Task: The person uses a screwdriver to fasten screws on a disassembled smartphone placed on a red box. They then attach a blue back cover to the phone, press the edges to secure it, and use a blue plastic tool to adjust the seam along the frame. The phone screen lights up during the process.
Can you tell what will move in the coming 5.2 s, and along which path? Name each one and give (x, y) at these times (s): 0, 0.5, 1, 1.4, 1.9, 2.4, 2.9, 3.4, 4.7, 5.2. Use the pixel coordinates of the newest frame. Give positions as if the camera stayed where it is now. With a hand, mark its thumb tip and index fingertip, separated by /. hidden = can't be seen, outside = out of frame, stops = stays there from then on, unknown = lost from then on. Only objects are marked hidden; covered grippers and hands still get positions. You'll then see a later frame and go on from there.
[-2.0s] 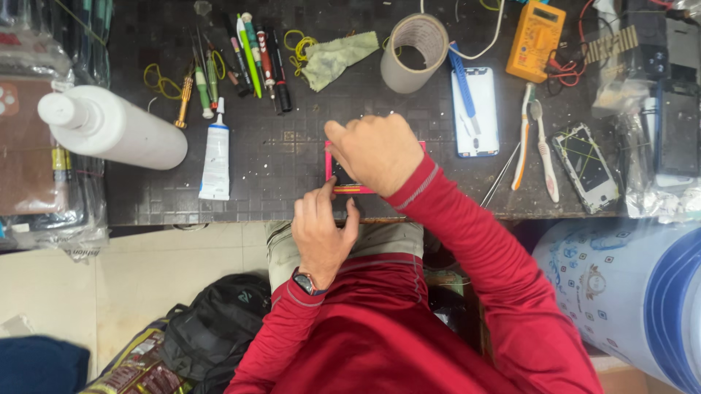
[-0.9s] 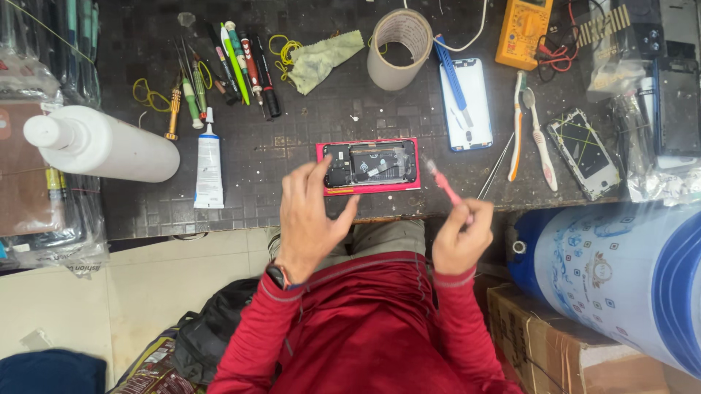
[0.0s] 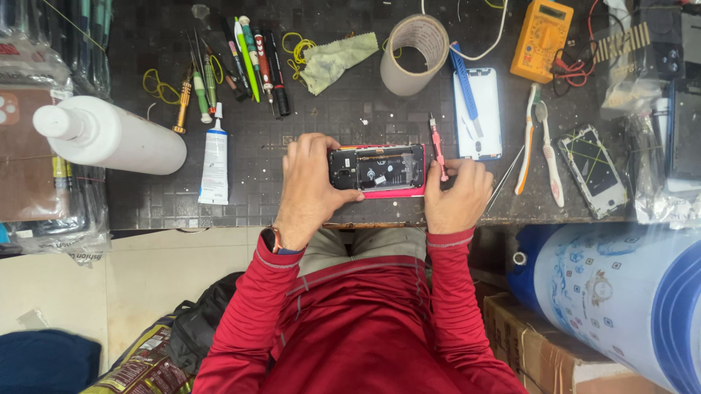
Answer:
pink screwdriver: (438, 148) (432, 135) stops
black disassembled smartphone: (376, 169) (373, 166) (369, 158) (367, 166) (366, 172) (368, 181) (371, 189) (368, 189) (373, 181) (374, 179)
blue utility knife: (467, 90) (467, 90) (467, 90) (467, 90) (467, 90) (467, 90) (467, 90) (467, 90) (522, 100) (520, 100)
left hand: (358, 198)/(334, 147) (358, 191)/(331, 130) (360, 185)/(342, 131) (359, 193)/(343, 139) (347, 202)/(332, 149) (352, 215)/(332, 159) (358, 236)/(336, 169) (351, 226)/(340, 162) (352, 212)/(339, 161) (353, 212)/(340, 161)
right hand: (435, 163)/(447, 169) (436, 163)/(448, 167) (428, 169)/(463, 148) (380, 194)/(395, 131) (374, 204)/(379, 143) (383, 211)/(382, 153) (388, 213)/(385, 158) (386, 215)/(381, 159) (501, 139)/(541, 126) (454, 150)/(508, 125)

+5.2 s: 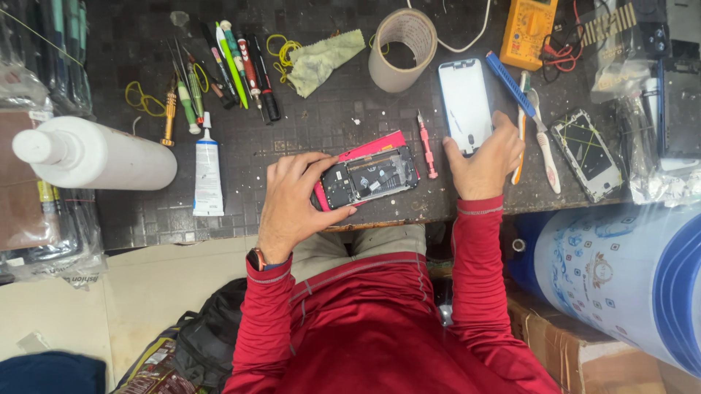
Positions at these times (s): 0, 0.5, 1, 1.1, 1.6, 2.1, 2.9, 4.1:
pink screwdriver: (426, 146) (426, 146) (426, 146) (426, 146) (426, 146) (463, 123) (549, 105) (549, 105)
blue phone back cover with white inside: (466, 106) (475, 113) (458, 148) (407, 179) (332, 205) (328, 202) (336, 198) (326, 215)
left hand: (351, 211)/(334, 162) (355, 227)/(327, 152) (363, 243)/(349, 179) (345, 242)/(348, 171) (288, 203)/(316, 153) (289, 204)/(306, 154) (278, 211)/(319, 152) (282, 240)/(321, 175)
right hand: (447, 142)/(499, 114) (455, 143)/(510, 116) (442, 200)/(501, 158) (411, 235)/(459, 176) (432, 194)/(463, 167) (466, 146)/(473, 147) (375, 238)/(382, 228) (366, 245)/(369, 237)

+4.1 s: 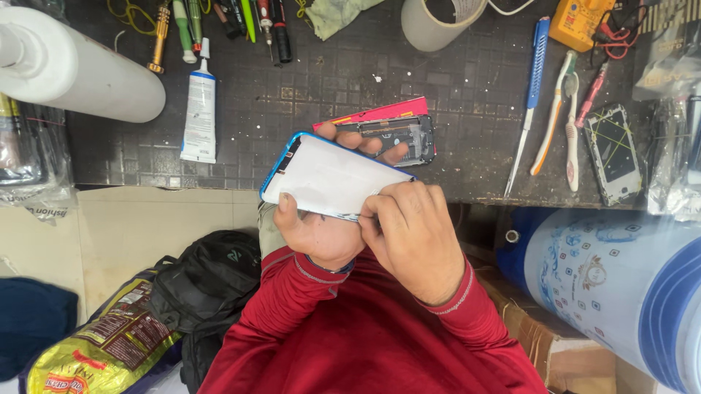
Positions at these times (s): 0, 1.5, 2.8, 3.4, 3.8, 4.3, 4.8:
blue phone back cover with white inside: (334, 181) (339, 161) (360, 173) stops
left hand: (277, 199)/(329, 134) (307, 165)/(305, 119) (324, 184)/(336, 143) (326, 182)/(336, 143) (325, 182)/(337, 143) (329, 184)/(343, 145) (331, 187)/(344, 148)
right hand: (365, 217)/(371, 209) (385, 216)/(389, 205) (385, 222)/(366, 201) (387, 224)/(364, 199) (381, 213)/(368, 193) (382, 217)/(368, 200) (377, 212)/(373, 198)

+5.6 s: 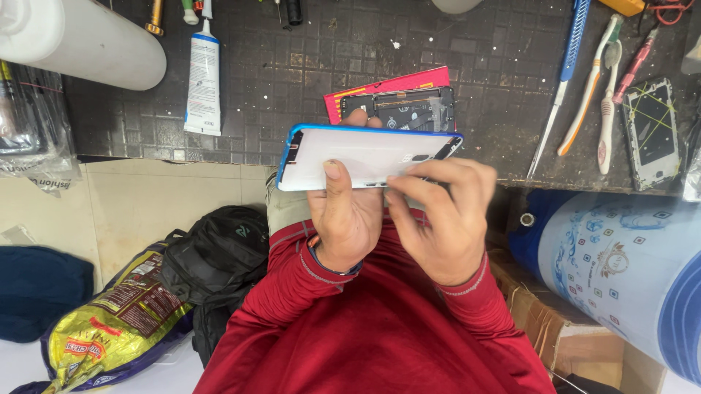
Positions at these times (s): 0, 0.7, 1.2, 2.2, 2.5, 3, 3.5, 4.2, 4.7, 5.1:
blue phone back cover with white inside: (369, 158) (368, 159) (363, 158) (383, 148) (381, 173) (379, 191) (378, 212) (370, 214) (366, 223) (367, 224)
left hand: (330, 166)/(337, 126) (325, 168)/(332, 128) (317, 165)/(327, 126) (381, 188)/(383, 149) (379, 193)/(389, 168) (378, 191)/(403, 196) (388, 205)/(390, 197) (382, 206)/(382, 198) (378, 214)/(380, 205) (374, 216)/(382, 203)
right hand: (394, 189)/(397, 178) (397, 184)/(401, 183) (400, 186)/(397, 182) (410, 179)/(409, 203) (417, 188)/(404, 223) (415, 206)/(405, 244) (426, 201)/(419, 213) (415, 202)/(455, 203) (389, 221)/(461, 209) (407, 227)/(452, 205)

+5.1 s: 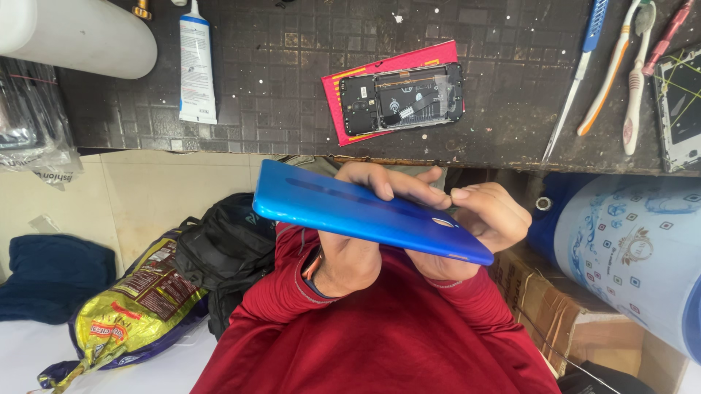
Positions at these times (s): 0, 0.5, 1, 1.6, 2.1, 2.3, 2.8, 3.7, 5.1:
blue phone back cover with white inside: (370, 212) (370, 213) (367, 209) (353, 204) (356, 191) (359, 180) (358, 179) (352, 183) (359, 181)
left hand: (375, 204)/(385, 190) (372, 197)/(383, 195) (373, 193)/(382, 193) (369, 191)/(372, 181) (363, 175)/(370, 169) (362, 173)/(370, 163) (382, 178)/(374, 164) (380, 176)/(374, 169) (371, 175)/(373, 168)
right hand: (412, 214)/(460, 190) (413, 217)/(463, 191) (392, 197)/(457, 192) (416, 188)/(464, 211) (408, 183)/(418, 190) (403, 180)/(407, 190) (409, 178)/(401, 192) (414, 181)/(405, 193) (409, 178)/(404, 192)

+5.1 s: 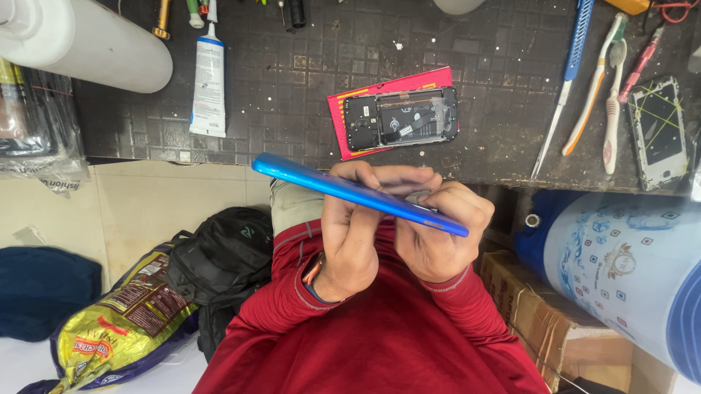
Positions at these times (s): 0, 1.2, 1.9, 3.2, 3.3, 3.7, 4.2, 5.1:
black disassembled smartphone: (400, 119) (400, 119) (400, 119) (395, 127) (388, 130) (395, 132) (402, 128) (427, 129)
blue phone back cover with white inside: (359, 195) (359, 198) (362, 179) (337, 139) (339, 137) (351, 145) (352, 143) (362, 133)
left hand: (372, 189)/(374, 182) (362, 189)/(373, 184) (372, 199)/(376, 167) (317, 157)/(305, 149) (318, 159)/(307, 151) (334, 163)/(322, 155) (339, 157)/(331, 144) (359, 142)/(338, 133)
right hand: (407, 193)/(403, 205) (402, 197)/(403, 209) (395, 208)/(427, 217) (403, 155)/(415, 108) (400, 171)/(401, 111) (397, 166)/(400, 102) (398, 159)/(426, 116) (430, 140)/(440, 128)

